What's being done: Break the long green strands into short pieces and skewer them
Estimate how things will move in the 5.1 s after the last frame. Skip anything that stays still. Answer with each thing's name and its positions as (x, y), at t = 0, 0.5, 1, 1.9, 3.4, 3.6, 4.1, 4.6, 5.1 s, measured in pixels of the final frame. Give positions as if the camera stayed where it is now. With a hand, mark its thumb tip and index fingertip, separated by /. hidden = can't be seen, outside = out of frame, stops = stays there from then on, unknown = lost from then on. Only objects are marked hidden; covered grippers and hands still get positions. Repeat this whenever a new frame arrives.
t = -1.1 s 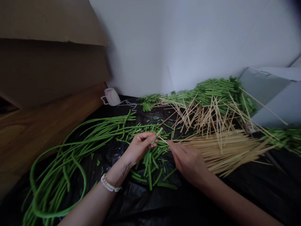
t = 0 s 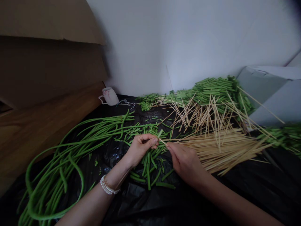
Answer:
short green stem piece: (159, 137) (159, 138) (159, 136) (168, 139) (166, 140) stops
left hand: (159, 139)/(160, 141) (161, 141)/(162, 144) (159, 138)/(160, 140) (149, 135)/(150, 136) (150, 134)/(151, 130) (150, 134)/(151, 130) (150, 134)/(151, 131) (151, 135)/(151, 132) (151, 135)/(150, 133)
right hand: (173, 150)/(164, 148) (171, 149)/(165, 151) (170, 147)/(165, 148) (177, 146)/(169, 141) (177, 148)/(168, 140) (177, 147)/(168, 140) (177, 148)/(168, 140) (176, 148)/(168, 142) (176, 149)/(167, 144)

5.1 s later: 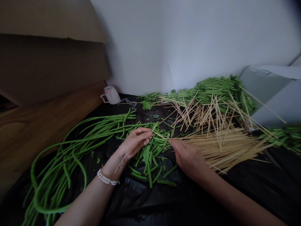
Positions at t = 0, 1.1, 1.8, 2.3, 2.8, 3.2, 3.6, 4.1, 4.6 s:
bamboo skewer: (165, 138) (167, 144) (169, 139) (168, 140) stops
short green stem piece: (153, 131) (154, 135) (166, 136) (165, 137) (164, 138) stops
short green stem piece: hidden hidden hidden hidden (145, 131) (149, 131) (152, 132) stops
left hand: (153, 133)/(152, 131) (157, 139)/(155, 138) (150, 130)/(150, 130) (148, 142)/(142, 142) (148, 129)/(145, 130) (151, 133)/(151, 129) stops
right hand: (177, 147)/(169, 142) (171, 148)/(167, 152) (173, 143)/(169, 144) (172, 144)/(168, 144) (172, 145)/(167, 145) (172, 146)/(166, 146) stops

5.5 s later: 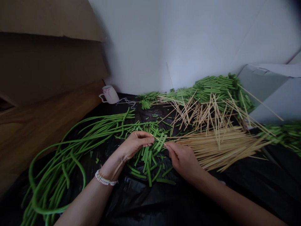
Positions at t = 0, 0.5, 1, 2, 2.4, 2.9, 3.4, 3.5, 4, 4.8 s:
bamboo skewer: (164, 144) (168, 139) (168, 140) (166, 141) (166, 141) (167, 141) (166, 142) (166, 143) (165, 144) (166, 137)
short green stem piece: (163, 143) (167, 137) (166, 138) (165, 141) (165, 140) (165, 140) (165, 141) (165, 141) (164, 143) (159, 130)
short green stem piece: (160, 141) (165, 135) (164, 137) (162, 139) (162, 138) (163, 138) (163, 139) (162, 140) (162, 141) (157, 129)
short green stem piece: (156, 137) (163, 134) (161, 135) (160, 137) (160, 136) (161, 136) (161, 137) (160, 138) (160, 139) (155, 127)
short green stem piece: hidden hidden hidden (157, 131) (151, 128) (151, 129) (153, 129) (153, 130) (154, 132) (153, 125)
left hand: (157, 141)/(156, 140) (151, 132)/(151, 137) (150, 136)/(146, 139) (154, 135)/(156, 132) (150, 131)/(151, 130) (151, 132)/(153, 132) (152, 133)/(152, 132) (152, 133)/(152, 133) (154, 137)/(154, 137) (148, 128)/(149, 131)
right hand: (169, 148)/(164, 151) (171, 142)/(167, 145) (171, 143)/(166, 143) (170, 145)/(166, 147) (170, 144)/(165, 146) (170, 144)/(166, 146) (170, 145)/(166, 149) (170, 145)/(166, 150) (169, 147)/(167, 153) (171, 142)/(168, 145)

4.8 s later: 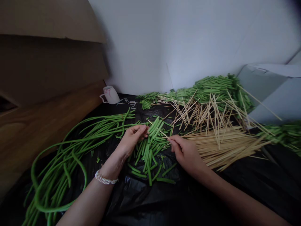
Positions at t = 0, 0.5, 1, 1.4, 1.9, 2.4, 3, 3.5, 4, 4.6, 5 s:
short green stem piece: (159, 129) (159, 129) (159, 130) (157, 131) (157, 133) (157, 133) (157, 135) (157, 135) (156, 136) (163, 127) (161, 128)
short green stem piece: (157, 128) (157, 128) (157, 129) (155, 130) (155, 131) (155, 132) (155, 133) (155, 134) (155, 134) (161, 125) (159, 126)
short green stem piece: (155, 127) (155, 127) (155, 127) (154, 129) (153, 130) (153, 130) (153, 132) (153, 132) (153, 133) (159, 123) (158, 125)
short green stem piece: (153, 125) (154, 125) (153, 125) (152, 127) (151, 128) (152, 129) (152, 130) (151, 130) (152, 132) (158, 121) (156, 123)
short green stem piece: hidden hidden hidden (146, 124) (145, 123) (145, 123) (147, 125) (147, 126) (150, 130) (156, 120) (154, 122)
left hand: (148, 127)/(150, 130) (155, 142)/(150, 141) (150, 135)/(148, 136) (147, 128)/(146, 125) (145, 126)/(146, 125) (145, 126)/(146, 125) (147, 128)/(148, 129) (147, 129)/(146, 129) (151, 132)/(149, 132) (150, 133)/(146, 138) (150, 136)/(148, 137)

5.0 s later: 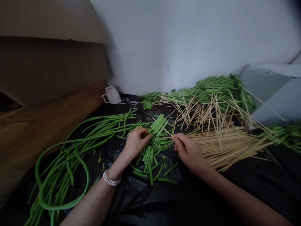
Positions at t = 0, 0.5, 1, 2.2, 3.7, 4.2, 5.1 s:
bamboo skewer: (170, 134) (167, 138) (166, 139) (166, 140) (164, 130) (219, 99) hidden
short green stem piece: (163, 127) (160, 131) (159, 134) (158, 135) (138, 119) (225, 68) hidden
short green stem piece: (161, 126) (158, 130) (157, 133) (156, 134) (136, 118) (225, 65) hidden
short green stem piece: (159, 124) (156, 129) (155, 131) (155, 132) (135, 117) (226, 62) hidden
short green stem piece: (158, 123) (155, 128) (154, 130) (154, 131) (134, 116) (226, 60) hidden
short green stem piece: (156, 122) (153, 126) (152, 128) (152, 129) (132, 115) (226, 58) hidden
short green stem piece: hidden (145, 126) (146, 126) (148, 126) (130, 114) (227, 55) hidden
left hand: (152, 135)/(150, 136) (148, 127)/(148, 123) (147, 126)/(147, 124) (149, 128)/(148, 128) (133, 118)/(132, 119) (132, 117)/(138, 119) (140, 120)/(144, 123)
right hand: (174, 139)/(171, 142) (172, 142)/(169, 146) (171, 143)/(168, 148) (171, 144)/(168, 148) (182, 140)/(175, 138) (213, 109)/(208, 113) (200, 137)/(196, 140)

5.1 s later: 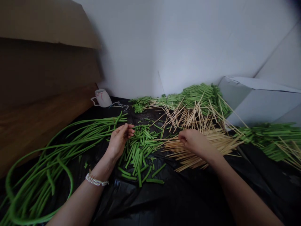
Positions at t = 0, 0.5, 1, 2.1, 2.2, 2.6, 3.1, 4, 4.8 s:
bamboo skewer: hidden hidden hidden (155, 145) (155, 141) (158, 135) stops
left hand: (130, 124)/(134, 127) (131, 125)/(134, 127) (132, 126)/(134, 127) (151, 145)/(151, 148) (147, 139)/(146, 142) (142, 136)/(142, 137) (147, 142)/(150, 139) (138, 131)/(140, 130) (140, 132)/(141, 132)
right hand: (185, 139)/(181, 142) (187, 142)/(185, 143) (186, 141)/(183, 143) (158, 149)/(154, 148) (162, 145)/(156, 143) (168, 141)/(162, 136) stops

